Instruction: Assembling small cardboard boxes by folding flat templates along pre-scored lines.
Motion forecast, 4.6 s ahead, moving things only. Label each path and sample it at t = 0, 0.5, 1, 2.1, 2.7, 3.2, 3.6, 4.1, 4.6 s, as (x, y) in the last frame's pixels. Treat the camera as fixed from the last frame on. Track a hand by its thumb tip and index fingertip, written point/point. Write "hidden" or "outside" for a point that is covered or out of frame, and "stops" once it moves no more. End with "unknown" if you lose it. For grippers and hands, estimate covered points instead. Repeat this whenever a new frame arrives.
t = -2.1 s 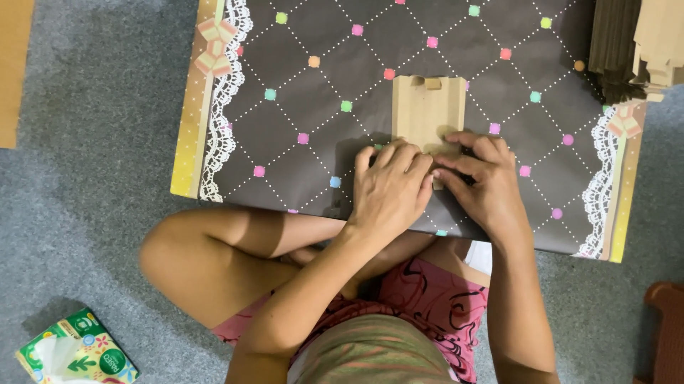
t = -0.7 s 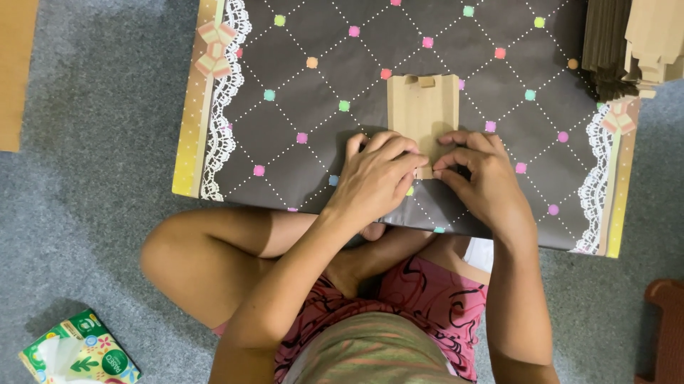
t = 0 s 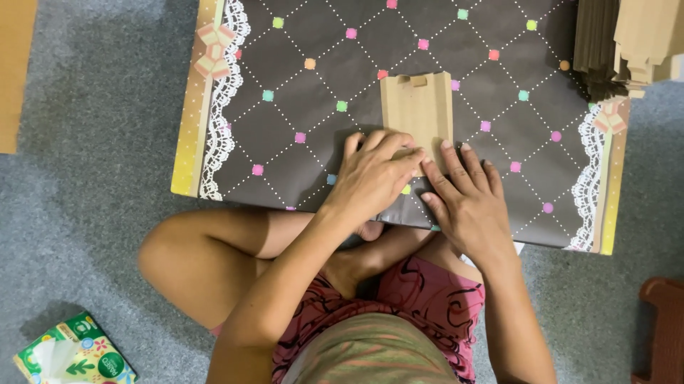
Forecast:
brown cardboard box template: (418, 122) (419, 123) (398, 137) (404, 138) (405, 143) (402, 143) (403, 141) (406, 138) (406, 135)
left hand: (410, 173)/(420, 161) (417, 181)/(423, 158) (412, 203)/(417, 162) (362, 148)/(376, 132) (348, 142)/(351, 123) (392, 174)/(392, 162) (375, 159)/(382, 153) (394, 162)/(397, 158) (398, 169)/(404, 153)
right hand: (424, 196)/(423, 160) (434, 187)/(435, 165) (432, 193)/(430, 165) (408, 203)/(418, 179) (429, 182)/(431, 170) (425, 180)/(426, 169) (433, 166)/(433, 162) (429, 160)/(421, 157) (425, 174)/(412, 152)

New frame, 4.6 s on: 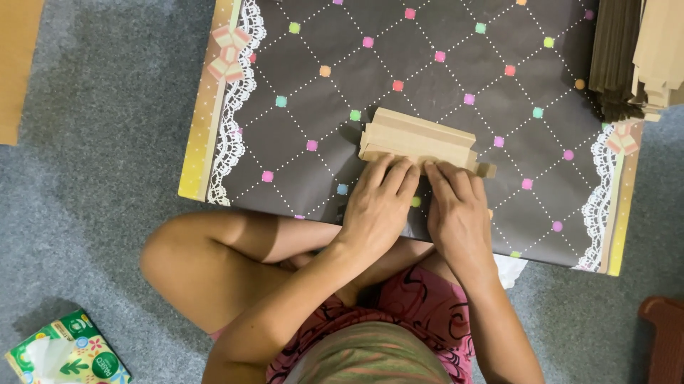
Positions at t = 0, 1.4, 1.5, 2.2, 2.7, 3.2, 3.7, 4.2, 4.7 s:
left hand: (410, 179)/(418, 163) (402, 157)/(417, 99) (403, 158)/(416, 101) (415, 154)/(418, 146) (414, 188)/(417, 147) (414, 183)/(421, 142) (414, 180)/(423, 141) (412, 183)/(418, 143) (406, 165)/(419, 151)
right hand: (437, 185)/(425, 163) (436, 170)/(451, 126) (437, 168)/(455, 111) (434, 162)/(419, 159) (426, 181)/(425, 146) (425, 176)/(431, 140) (421, 180)/(432, 141) (443, 177)/(441, 155) (442, 167)/(442, 164)

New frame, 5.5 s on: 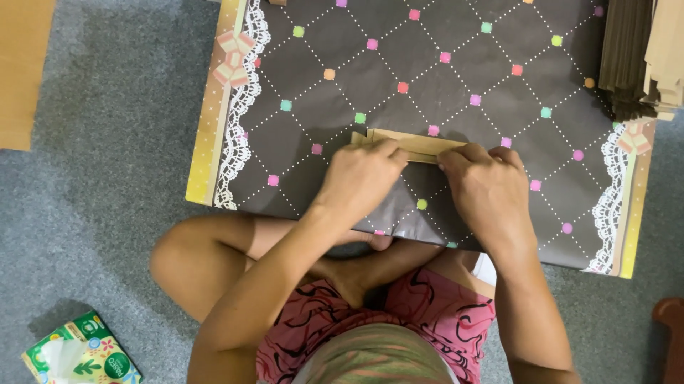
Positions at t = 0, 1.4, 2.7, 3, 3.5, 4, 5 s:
left hand: (392, 157)/(395, 159) (400, 154)/(402, 161) (402, 144)/(403, 149) (405, 147)/(409, 146) (393, 157)/(393, 149) (392, 133)/(396, 134) (412, 170)/(411, 173)
right hand: (445, 162)/(447, 166) (447, 147)/(445, 135) (436, 168)/(436, 150) (434, 167)/(434, 155) (435, 160)/(430, 156) (433, 161)/(430, 158) (468, 171)/(474, 159)

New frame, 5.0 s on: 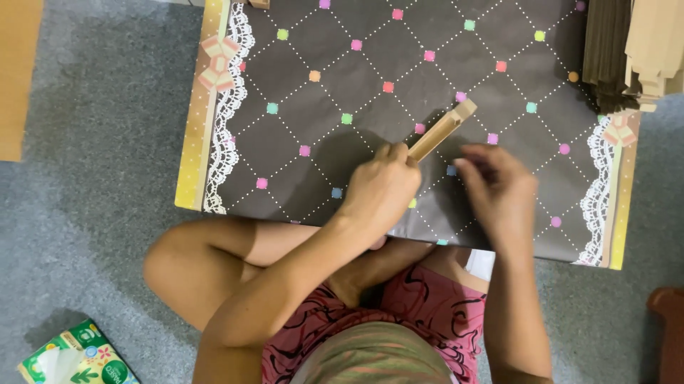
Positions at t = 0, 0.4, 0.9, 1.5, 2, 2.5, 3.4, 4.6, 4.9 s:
brown cardboard box template: (421, 150) (427, 166) (426, 165) (425, 165) (425, 169) (426, 170) (428, 169) (429, 165) (427, 162)
left hand: (402, 167)/(400, 170) (413, 186)/(413, 182) (417, 146)/(414, 115) (421, 143)/(424, 112) (418, 142)/(422, 120) (417, 138)/(421, 118) (421, 139)/(425, 105) (421, 141)/(422, 103) (424, 139)/(426, 113)
right hand: (457, 166)/(463, 154) (427, 159)/(435, 146) (436, 155)/(448, 117) (435, 144)/(436, 109) (436, 128)/(435, 117) (433, 129)/(435, 117) (436, 120)/(445, 104) (433, 112)/(429, 107) (447, 119)/(449, 101)

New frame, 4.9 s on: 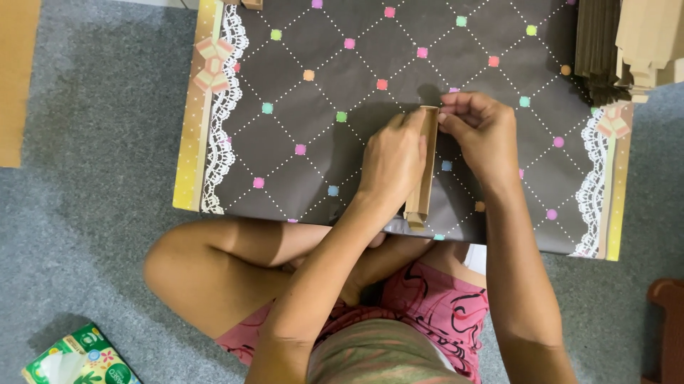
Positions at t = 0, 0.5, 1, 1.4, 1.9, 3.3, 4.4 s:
brown cardboard box template: (424, 162) (427, 159) (429, 164) (420, 160) (416, 124) (414, 141) (405, 142)
left hand: (420, 140)/(422, 114) (412, 123)/(425, 108) (411, 122)/(428, 104) (386, 132)/(390, 133) (398, 185)/(384, 164) (392, 135)/(395, 127) (395, 117)/(389, 90)
right hand: (443, 119)/(445, 101) (438, 125)/(444, 104) (434, 128)/(441, 109) (417, 139)/(417, 128) (412, 154)/(421, 142) (416, 119)/(415, 104) (414, 111)/(416, 86)

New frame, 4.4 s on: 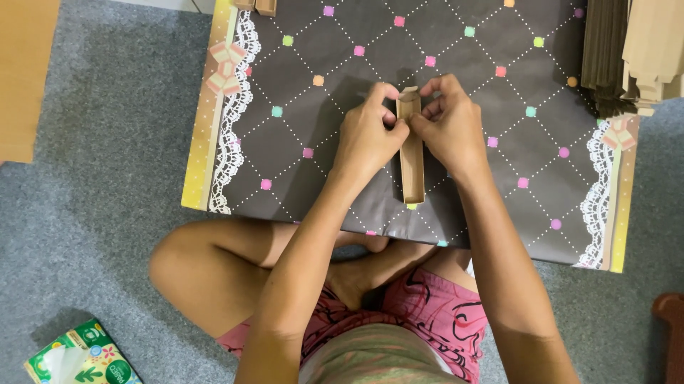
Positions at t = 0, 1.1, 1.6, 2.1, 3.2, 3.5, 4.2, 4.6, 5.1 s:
left hand: (401, 127)/(396, 101) (402, 123)/(410, 95) (402, 124)/(391, 98) (403, 125)/(407, 98) (408, 126)/(409, 93) (410, 125)/(403, 94) (401, 125)/(404, 99) (404, 127)/(406, 93) (399, 126)/(404, 82)
right hand: (421, 121)/(423, 97) (418, 121)/(423, 102) (421, 123)/(419, 102) (418, 121)/(417, 101) (417, 116)/(423, 93) (418, 116)/(418, 95) (419, 96)/(416, 100) (410, 111)/(411, 102) (419, 105)/(416, 99)

